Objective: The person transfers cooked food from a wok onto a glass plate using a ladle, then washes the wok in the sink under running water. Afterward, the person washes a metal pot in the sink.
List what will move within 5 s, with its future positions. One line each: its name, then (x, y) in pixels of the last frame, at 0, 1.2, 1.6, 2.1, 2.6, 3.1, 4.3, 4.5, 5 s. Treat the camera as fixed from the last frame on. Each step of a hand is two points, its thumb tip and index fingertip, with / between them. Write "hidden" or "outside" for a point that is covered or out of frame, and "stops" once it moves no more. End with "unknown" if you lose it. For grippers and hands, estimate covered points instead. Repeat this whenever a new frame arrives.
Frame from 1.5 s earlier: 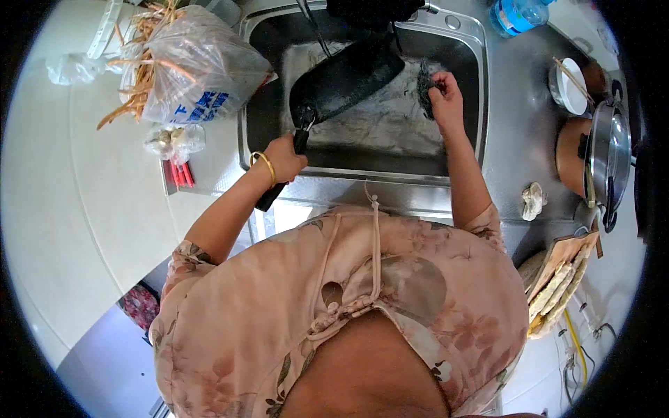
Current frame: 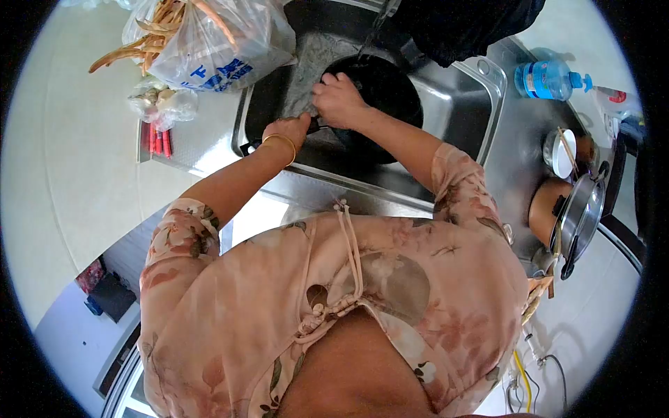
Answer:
black wok: (371, 107) (354, 82) (349, 82) (340, 90) (352, 94) (342, 118) (328, 93) (334, 87) (362, 84)
steel wool scourer: hidden (371, 71) (377, 77) (384, 83) (389, 88) hidden hidden (382, 100) (374, 66)
left hand: (296, 130)/(299, 124) (303, 154)/(296, 145) (298, 148)/(292, 137) (296, 149)/(280, 131) (328, 145)/(323, 154) (290, 166)/(279, 160) (300, 186)/(296, 186) (312, 168)/(308, 166) (342, 141)/(332, 143)
right hand: (331, 97)/(325, 91) (375, 94)/(372, 80) (375, 73)/(373, 64) (364, 61)/(361, 57) (389, 91)/(390, 81) (364, 89)/(361, 75) (382, 70)/(371, 72) (382, 99)/(380, 93) (375, 78)/(376, 64)

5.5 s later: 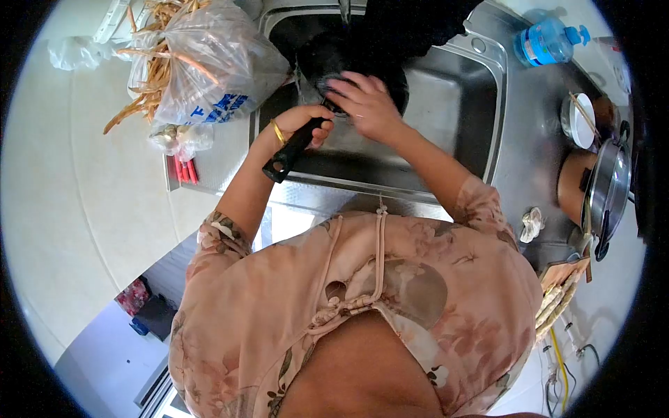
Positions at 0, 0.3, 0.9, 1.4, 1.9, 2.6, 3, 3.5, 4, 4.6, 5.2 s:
black wok: (348, 75) (356, 67) (384, 57) (364, 74) (374, 76) (351, 88) (352, 99) (358, 107) (359, 114) (356, 109) (365, 109)
steel wool scourer: (331, 84) (342, 77) (366, 63) (392, 69) (361, 83) hidden hidden hidden hidden hidden (408, 127)
left hand: (332, 112)/(326, 118) (349, 108)/(343, 117) (346, 48)/(359, 61) (347, 33)/(358, 36) (331, 103)/(342, 107) (348, 146)/(339, 145) (339, 162)/(335, 159) (326, 171)/(321, 166) (323, 173)/(319, 168) (320, 172)/(318, 165) (333, 166)/(332, 165)
right hand: (353, 106)/(337, 95) (341, 90)/(325, 80) (379, 69)/(372, 56) (396, 70)/(398, 58) (370, 104)/(366, 88) (368, 88)/(365, 76) (362, 80)/(361, 72) (316, 77)/(317, 73) (339, 78)/(338, 69) (376, 54)/(376, 54) (412, 111)/(403, 113)

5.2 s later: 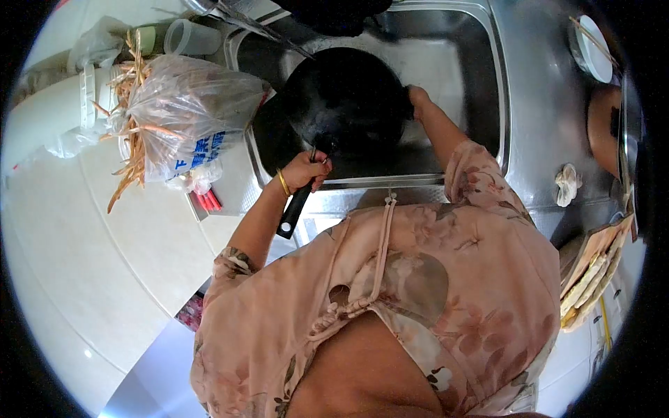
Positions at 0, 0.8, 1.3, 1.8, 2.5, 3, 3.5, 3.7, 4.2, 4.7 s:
black wok: (345, 102) (336, 91) (351, 97) (352, 112) (351, 105) (354, 105) (359, 103) (361, 102) (367, 94) (336, 139)
steel wool scourer: (408, 103) (422, 90) (433, 80) (395, 75) hidden hidden (385, 120) (321, 105) (454, 88) (454, 88)
left hand: (327, 170)/(327, 170) (329, 147)/(331, 146) (317, 136)/(327, 138) (321, 192)/(327, 187) (325, 196)/(324, 190) (328, 195)/(324, 192) (330, 193)/(327, 190) (333, 190)/(327, 187) (323, 166)/(337, 167) (326, 207)/(325, 214)
right hand: (406, 85)/(400, 90) (333, 47)/(335, 48) (434, 62)/(425, 59) (395, 96)/(391, 86) (384, 144)/(375, 130) (379, 132)/(375, 125) (381, 130)/(382, 123) (322, 112)/(318, 103) (410, 1)/outside outside

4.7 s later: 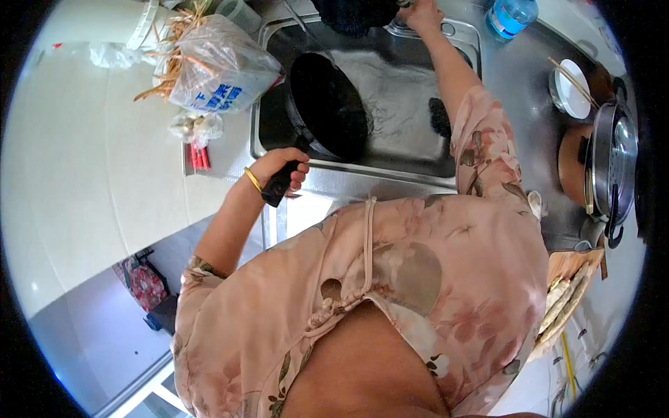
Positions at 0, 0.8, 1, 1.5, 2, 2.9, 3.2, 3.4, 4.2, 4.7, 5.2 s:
black wok: (327, 107) (334, 126) (322, 144) (240, 274) (220, 341) (195, 239) (194, 346) (199, 392) (283, 416) outside outside
off-white dishcloth: (535, 204) (535, 204) (535, 204) (530, 205) (403, 201) hidden hidden hidden hidden (280, 358) (295, 375)
left hand: (305, 158)/(302, 164) (318, 159)/(315, 172) (305, 165)/(302, 180) (272, 247)/(266, 260) (226, 296)/(226, 304) (269, 208)/(269, 209) (230, 275)/(228, 271) (206, 323)/(208, 315) (280, 411)/(283, 412) outside outside
right hand: (405, 9)/outside (318, 164)/(308, 191) (303, 170)/(289, 199) (523, 207)/(542, 205) (394, 216)/(399, 208) (317, 188)/(308, 176) (314, 197)/(298, 182) (289, 215)/(274, 203) (282, 307)/(278, 300) (282, 362)/(280, 359) (301, 378)/(300, 375)

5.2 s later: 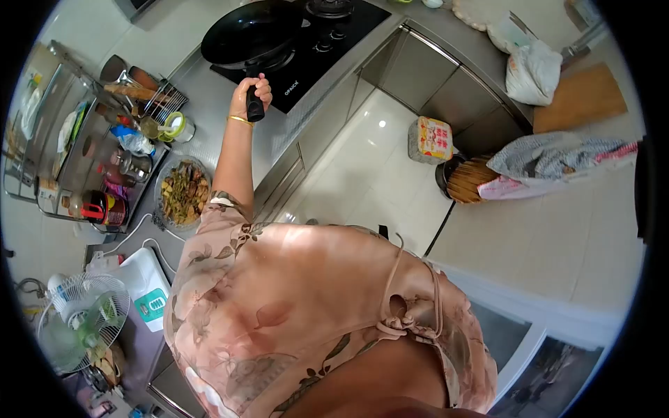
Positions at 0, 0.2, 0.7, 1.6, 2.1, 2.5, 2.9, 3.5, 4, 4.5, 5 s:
black wok: (252, 33) (259, 33) (233, 33) (240, 26) (240, 26) (240, 26) (240, 26) (240, 26) hidden hidden hidden
off-white dishcloth: (449, 258) (453, 232) (458, 169) (461, 195) (468, 198) (499, 184) (540, 165) (572, 109) (566, 101) (565, 103) (502, 143)
round bamboo lid: (470, 180) (470, 180) (470, 180) (470, 180) (457, 185) (470, 206) (521, 142) (580, 91) (573, 84) (561, 78) hidden
white flour sack: (533, 73) (533, 73) (533, 73) (533, 73) (533, 73) (533, 73) (533, 73) (523, 64) (515, 70) (511, 66) hidden
left hand: (257, 80)/(260, 77) (266, 74)/(270, 70) (209, 84)/(235, 64) (415, 96)/(420, 110) (434, 95)/(439, 108) (448, 77)/(452, 88) (480, 57)/(478, 64) (531, 71)/(550, 70) (526, 68)/(527, 66) (516, 61)/(519, 57) unknown
right hand: (427, 268)/(428, 270) (444, 245)/(445, 247) (460, 157)/(459, 171) (469, 189)/(469, 196) (473, 191)/(471, 197) (489, 211)/(489, 216) (549, 160)/(550, 167) (587, 109)/(587, 114) (581, 102)/(581, 108) (579, 97)/(582, 108) unknown

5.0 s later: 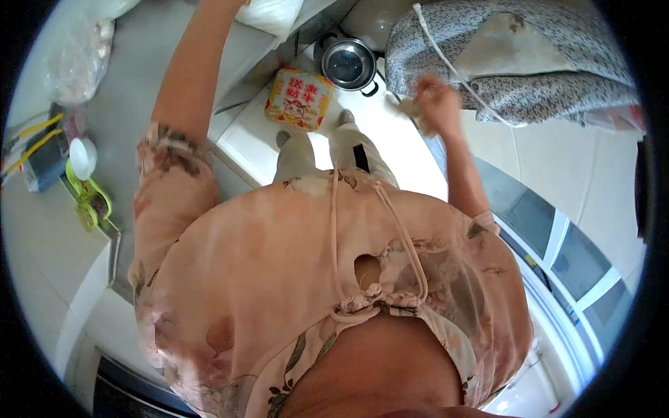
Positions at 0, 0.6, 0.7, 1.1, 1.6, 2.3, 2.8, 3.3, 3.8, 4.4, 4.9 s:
off-white dishcloth: (408, 78) (372, 117) (366, 106) (362, 95) (388, 121) (426, 257) (426, 260) (455, 294) (472, 334) (464, 348) (467, 344)
steel pot with black handles: (348, 65) (348, 65) (348, 65) (348, 64) (368, 86) (423, 195) (446, 219) (469, 267) (480, 324) (472, 341) (476, 338)
steel and glass pot lid: (347, 65) (347, 65) (347, 65) (347, 64) (368, 87) (422, 193) (449, 210) (473, 262) (483, 317) (474, 338) (476, 336)

